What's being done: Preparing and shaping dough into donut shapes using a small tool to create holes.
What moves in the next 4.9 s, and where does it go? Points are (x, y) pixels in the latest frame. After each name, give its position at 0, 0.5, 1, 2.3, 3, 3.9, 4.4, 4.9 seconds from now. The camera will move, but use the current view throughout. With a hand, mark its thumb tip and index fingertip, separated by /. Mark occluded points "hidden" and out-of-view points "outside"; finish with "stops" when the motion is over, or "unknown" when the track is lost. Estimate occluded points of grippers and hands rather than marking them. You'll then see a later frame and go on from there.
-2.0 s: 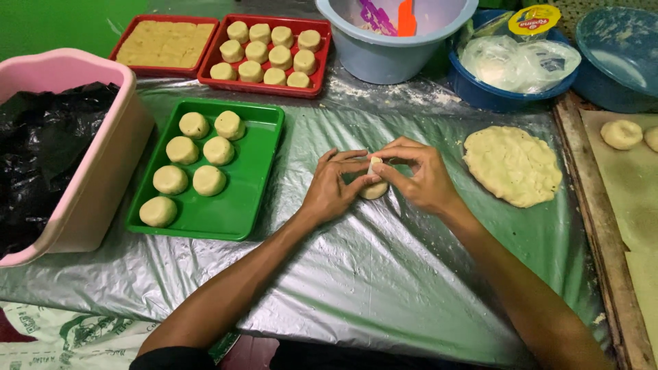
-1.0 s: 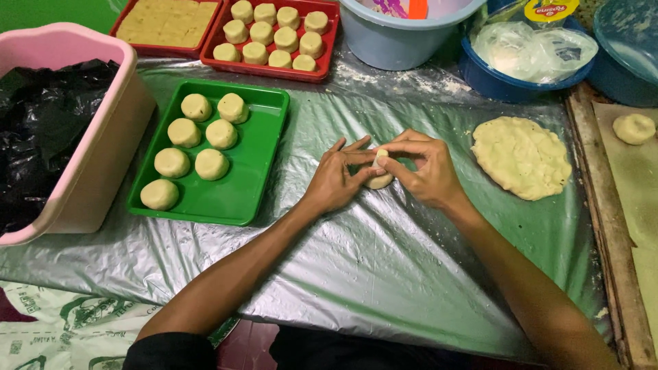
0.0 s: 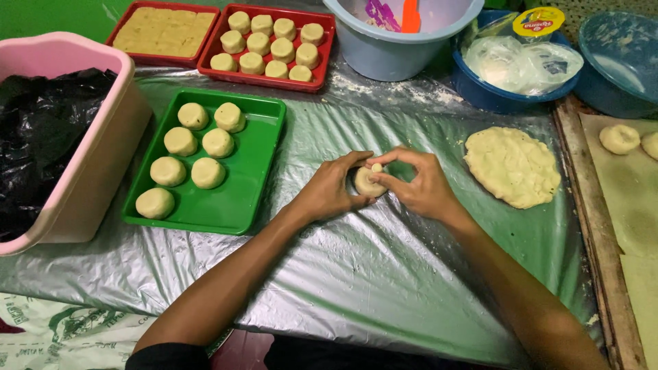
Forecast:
small white tube hole cutter: (375, 173) (374, 175) (385, 180) (383, 180) (378, 182) (368, 178) (388, 171) (416, 188)
left hand: (370, 204)/(373, 156) (373, 180)/(373, 167) (371, 182)/(373, 173) (375, 186)/(370, 170) (374, 207)/(373, 169) (373, 206)/(372, 166) (372, 204)/(368, 177) (373, 203)/(368, 185)
right hand: (365, 179)/(367, 165) (367, 172)/(363, 156) (373, 171)/(368, 164) (500, 166)/(517, 155) (381, 191)/(366, 157) (366, 178)/(375, 162) (392, 151)/(396, 136) (407, 171)/(405, 161)

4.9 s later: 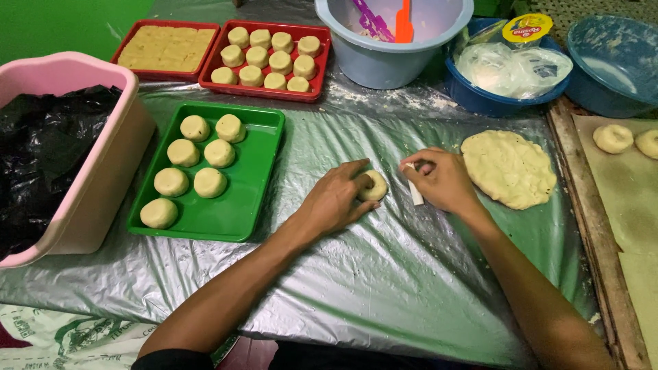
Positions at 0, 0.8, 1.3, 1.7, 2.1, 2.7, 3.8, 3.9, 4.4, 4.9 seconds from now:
round piece of donut dough: (372, 186) (372, 188) (378, 177) (387, 171) (384, 172) (382, 176) (385, 176) (384, 176) (385, 169) (381, 167)
left hand: (374, 205)/(368, 188) (368, 188)/(365, 175) (374, 174)/(359, 139) (378, 182)/(365, 145) (376, 176)/(365, 147) (375, 174)/(359, 144) (385, 183)/(377, 172) (381, 180)/(377, 171) (377, 192)/(375, 168) (375, 188)/(373, 166)
right hand: (406, 173)/(404, 164) (390, 173)/(388, 159) (387, 175)/(384, 157) (391, 164)/(387, 149) (391, 163)/(386, 151) (385, 177)/(381, 158) (382, 175)/(379, 158) (395, 166)/(382, 156) (407, 163)/(390, 147) (405, 160)/(389, 150)

